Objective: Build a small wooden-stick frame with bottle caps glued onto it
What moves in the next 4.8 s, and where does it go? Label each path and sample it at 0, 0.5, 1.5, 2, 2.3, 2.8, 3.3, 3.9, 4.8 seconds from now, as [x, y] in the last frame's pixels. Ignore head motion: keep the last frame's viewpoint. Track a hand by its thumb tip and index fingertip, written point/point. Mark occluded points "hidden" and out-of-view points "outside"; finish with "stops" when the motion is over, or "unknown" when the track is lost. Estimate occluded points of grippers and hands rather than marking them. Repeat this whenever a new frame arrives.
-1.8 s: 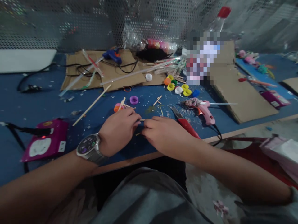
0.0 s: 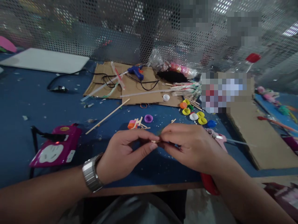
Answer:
wooden-stick frame with orange bottle cap: [136, 124] [136, 124] [136, 124] [136, 124] [136, 124] [138, 124] [140, 125] [144, 132] [145, 141]
short wooden stick: [155, 142] [159, 138] [159, 137] [156, 140] [156, 140] [156, 141] [156, 140] [155, 139] [164, 134]
left hand: [156, 144]/[158, 140] [157, 137]/[152, 138] [156, 137]/[153, 144] [171, 141]/[161, 139] [158, 142]/[153, 147] [144, 131]/[153, 132] [139, 133]/[146, 112] [143, 130]/[149, 119] [152, 136]/[151, 137]
right hand: [162, 141]/[159, 147] [161, 145]/[158, 136] [162, 137]/[159, 137] [160, 140]/[157, 141] [160, 141]/[156, 142] [160, 141]/[157, 141] [160, 140]/[155, 141] [161, 139]/[155, 140] [168, 135]/[173, 142]

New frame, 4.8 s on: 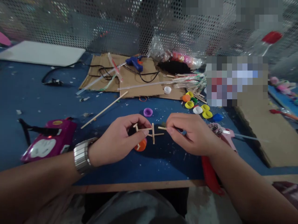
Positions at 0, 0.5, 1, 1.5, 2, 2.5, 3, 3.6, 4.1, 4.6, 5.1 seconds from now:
wooden-stick frame with orange bottle cap: [143, 136] [143, 141] [145, 141] [143, 142] [143, 142] [145, 143] [146, 144] stops
short wooden stick: [163, 128] [160, 135] [159, 135] [157, 137] [155, 138] [155, 137] [156, 137] [159, 138] [159, 139] [160, 134] [159, 136]
left hand: [150, 130]/[149, 131] [155, 134]/[153, 135] [154, 134]/[152, 135] [153, 134]/[151, 137] [151, 134]/[151, 138] [152, 135]/[152, 138] [153, 136]/[155, 136] [151, 134]/[153, 135] [152, 133]/[152, 133] [154, 132]/[151, 132] [154, 130]/[151, 131]
right hand: [168, 129]/[173, 137] [164, 135]/[170, 143] [162, 137]/[168, 144] [159, 139]/[165, 145] [157, 141]/[162, 145] [157, 141]/[162, 146] [158, 140]/[163, 146] [166, 130]/[167, 138] [165, 131]/[164, 134] [162, 142]/[166, 144] [162, 135]/[158, 135]

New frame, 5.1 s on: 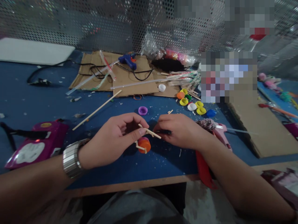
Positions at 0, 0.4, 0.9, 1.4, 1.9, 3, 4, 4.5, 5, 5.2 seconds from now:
short wooden stick: [154, 134] [153, 130] [151, 128] [151, 129] [152, 129] [152, 131] [154, 133] [156, 133] [154, 134] [153, 134]
short wooden stick: [154, 132] [154, 132] [154, 132] [154, 132] [154, 132] hidden hidden [155, 122] [154, 124] [153, 126]
right hand: [157, 133]/[154, 133] [153, 140]/[156, 133] [156, 130]/[159, 129] [157, 129]/[160, 130] [158, 129]/[161, 130] [157, 133]/[161, 135] [159, 131]/[154, 132] [161, 127]/[160, 126] [156, 132]/[152, 135] [152, 140]/[153, 135]

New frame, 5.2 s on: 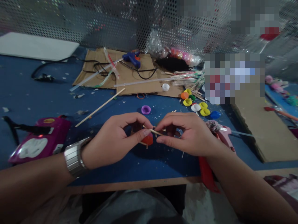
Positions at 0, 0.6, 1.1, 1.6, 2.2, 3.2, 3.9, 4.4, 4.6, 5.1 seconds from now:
short wooden stick: [157, 125] [155, 129] [155, 128] [156, 129] [158, 131] [161, 132] [161, 131] [160, 130] stops
left hand: [147, 129]/[150, 129] [148, 129]/[150, 127] [150, 131]/[152, 126] stops
right hand: [155, 139]/[156, 134] [158, 134]/[158, 135] [160, 133]/[159, 137] [159, 137]/[159, 137] [158, 143]/[159, 138] [156, 148]/[162, 137] [157, 142]/[160, 137] [155, 146]/[161, 137] [154, 147]/[159, 135] [156, 143]/[159, 134]

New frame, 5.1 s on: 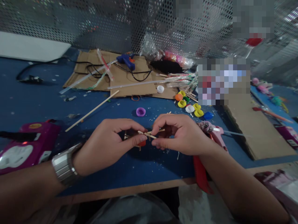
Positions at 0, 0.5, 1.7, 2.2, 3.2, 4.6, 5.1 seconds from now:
wooden-stick frame with orange bottle cap: [141, 141] [141, 141] [140, 142] [141, 142] [141, 143] [139, 143] [135, 144]
short wooden stick: [150, 136] [151, 136] [152, 138] [152, 138] [154, 139] [152, 143] [147, 141]
short wooden stick: [156, 131] [155, 132] [155, 133] [156, 134] [157, 133] [155, 133] [147, 132]
left hand: [145, 135]/[147, 134] [147, 136]/[148, 135] [148, 136]/[153, 135] [148, 138]/[152, 136] [148, 139]/[151, 136] [146, 140]/[151, 141] [141, 138]/[145, 139]
right hand: [150, 147]/[154, 137] [151, 146]/[154, 138] [152, 151]/[153, 137] [152, 152]/[153, 138] [152, 153]/[155, 137] [154, 142]/[153, 130] [149, 147]/[151, 140]

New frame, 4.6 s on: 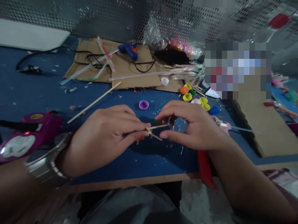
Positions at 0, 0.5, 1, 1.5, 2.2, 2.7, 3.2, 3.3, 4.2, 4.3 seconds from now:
wooden-stick frame with orange bottle cap: [141, 136] [138, 136] [137, 137] [138, 137] [138, 138] [137, 138] [137, 139] [137, 139] [136, 142] [136, 143]
short wooden stick: [156, 136] [150, 134] [150, 130] [151, 129] [150, 130] [150, 129] [150, 129] [150, 129] [154, 133] [155, 134]
short wooden stick: [158, 126] [150, 125] [149, 125] [149, 126] [149, 126] [149, 125] [149, 125] [149, 126] [151, 130] [152, 131]
left hand: [149, 133]/[154, 135] [144, 131]/[147, 132] [145, 127]/[145, 128] [146, 126]/[146, 129] [147, 128]/[147, 131] [146, 129]/[147, 130] [148, 129]/[147, 129] [148, 129]/[146, 130] [147, 132]/[145, 134] [147, 134]/[145, 135]
right hand: [157, 136]/[156, 122] [152, 140]/[154, 134] [156, 135]/[155, 134] [154, 135]/[154, 133] [154, 135]/[152, 136] [154, 133]/[153, 135] [155, 132]/[153, 135] [154, 133]/[153, 136] [167, 112]/[161, 122] [165, 113]/[160, 123]

